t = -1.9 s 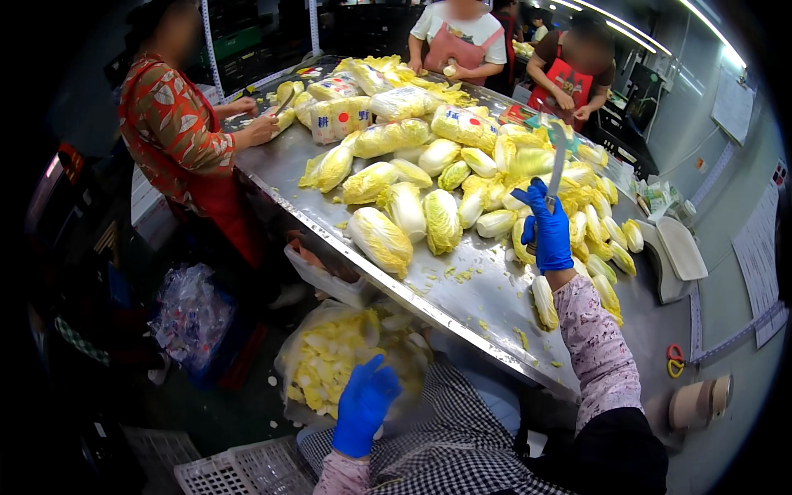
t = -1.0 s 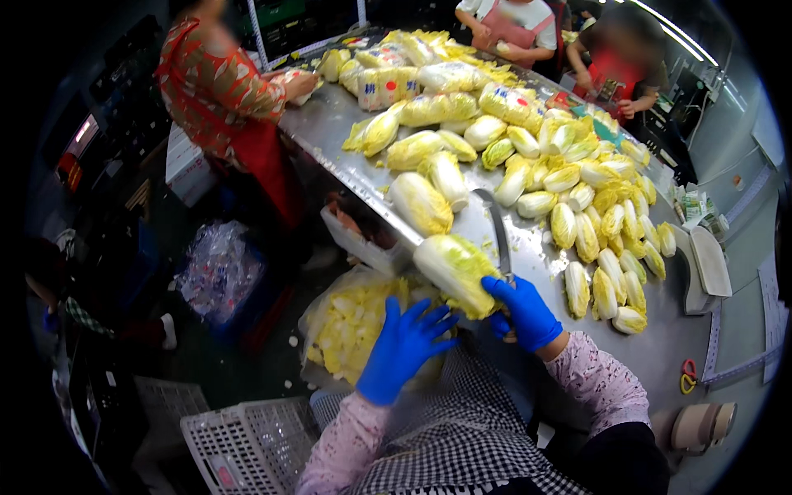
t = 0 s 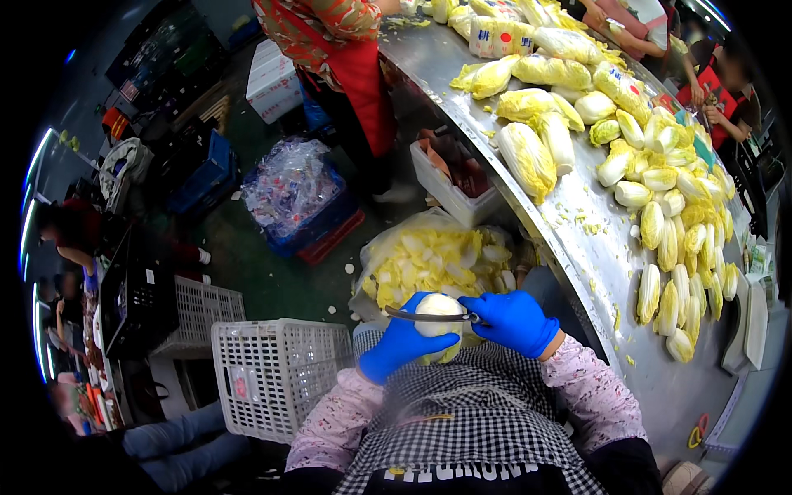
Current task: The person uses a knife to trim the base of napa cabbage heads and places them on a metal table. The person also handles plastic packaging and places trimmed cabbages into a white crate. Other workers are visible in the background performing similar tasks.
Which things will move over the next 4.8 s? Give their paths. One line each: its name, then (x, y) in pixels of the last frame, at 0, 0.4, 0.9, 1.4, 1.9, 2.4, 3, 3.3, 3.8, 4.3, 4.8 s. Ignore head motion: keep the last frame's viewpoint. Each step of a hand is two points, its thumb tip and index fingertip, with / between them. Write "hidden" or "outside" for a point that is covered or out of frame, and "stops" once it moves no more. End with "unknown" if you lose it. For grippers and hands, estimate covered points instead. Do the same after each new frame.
curved knife with wooden handle: (441, 317) (439, 318) (487, 303) (451, 266) (478, 259) (503, 251) (481, 246) (495, 264) (464, 253) (455, 258) (471, 249)
greenish-yellow napa cabbage: (438, 324) (434, 333) (420, 330) (433, 312) (456, 303) (479, 307) (450, 296) (425, 291) (450, 287) (448, 296) (428, 297)
left hand: (455, 338)/(441, 300) (451, 340)/(439, 310) (441, 346)/(426, 305) (426, 297)/(427, 279) (437, 286)/(435, 270) (438, 274)/(432, 271) (429, 288)/(441, 279) (398, 281)/(430, 275) (451, 293)/(437, 261) (450, 295)/(431, 258) (418, 292)/(426, 269)
right hand: (475, 325)/(463, 302) (468, 325)/(462, 307) (492, 309)/(495, 305) (444, 314)/(458, 277) (460, 305)/(472, 277) (490, 297)/(486, 278) (477, 293)/(478, 261) (485, 272)/(490, 250) (453, 302)/(465, 265) (463, 298)/(467, 259) (465, 277)/(473, 250)

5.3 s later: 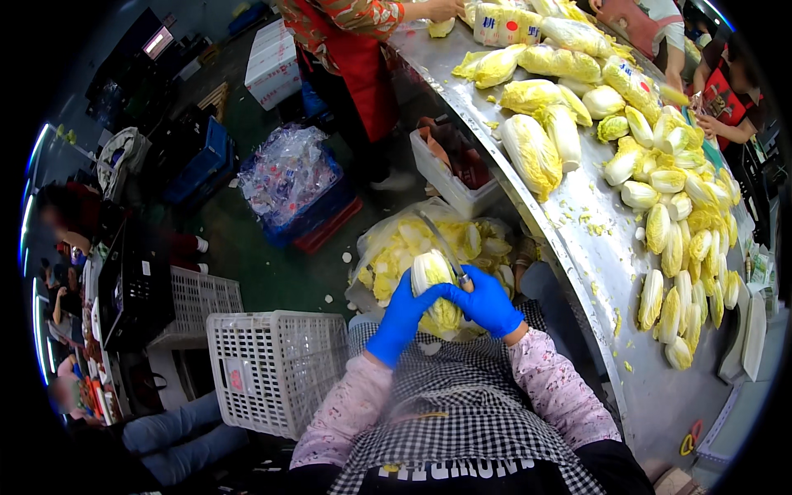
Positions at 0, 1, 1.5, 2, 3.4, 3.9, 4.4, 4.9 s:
curved knife with wooden handle: (448, 254) (469, 255) (449, 274) (473, 263) (444, 293) (459, 260) (456, 255) (463, 256)
greenish-yellow napa cabbage: (436, 287) (420, 292) (432, 294) (418, 293) (435, 300) (428, 310) (422, 299) (422, 287)
left hand: (433, 283)/(427, 264) (414, 278)/(427, 262) (423, 282)/(430, 268) (411, 274)/(438, 268) (444, 309)/(434, 290) (434, 292)/(453, 292) (413, 271)/(438, 273) (403, 265)/(449, 262)
right hand: (442, 291)/(453, 270) (450, 280)/(466, 241) (446, 293)/(448, 269) (458, 277)/(467, 258) (435, 308)/(436, 283) (457, 288)/(461, 274) (459, 283)/(467, 284) (454, 289)/(457, 278)

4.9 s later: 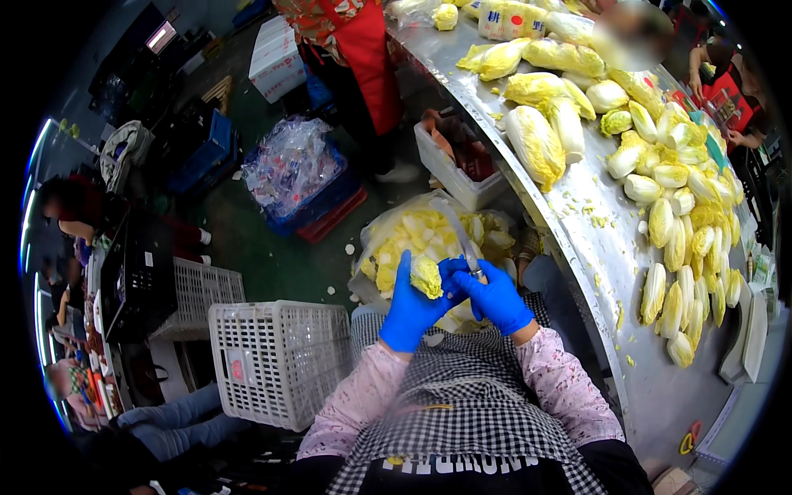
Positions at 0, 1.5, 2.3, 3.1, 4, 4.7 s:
curved knife with wooden handle: (467, 245) hidden (530, 293) (438, 312) (462, 274) (514, 244)
greenish-yellow napa cabbage: (426, 276) (631, 227) stops
large pale yellow napa cabbage: (535, 146) (525, 128) (463, 300) (429, 328) (425, 323) (465, 290)
left hand: (406, 253)/(452, 251) (430, 273)/(450, 265) (472, 302)/(463, 268) (442, 335)/(434, 300) (440, 343)/(422, 296) (441, 261)/(431, 249)
right hand: (457, 278)/(460, 268) (522, 154)/(553, 124) (507, 301)/(512, 279) (472, 320)/(466, 301) (466, 308)/(470, 287) (488, 292)/(484, 270)

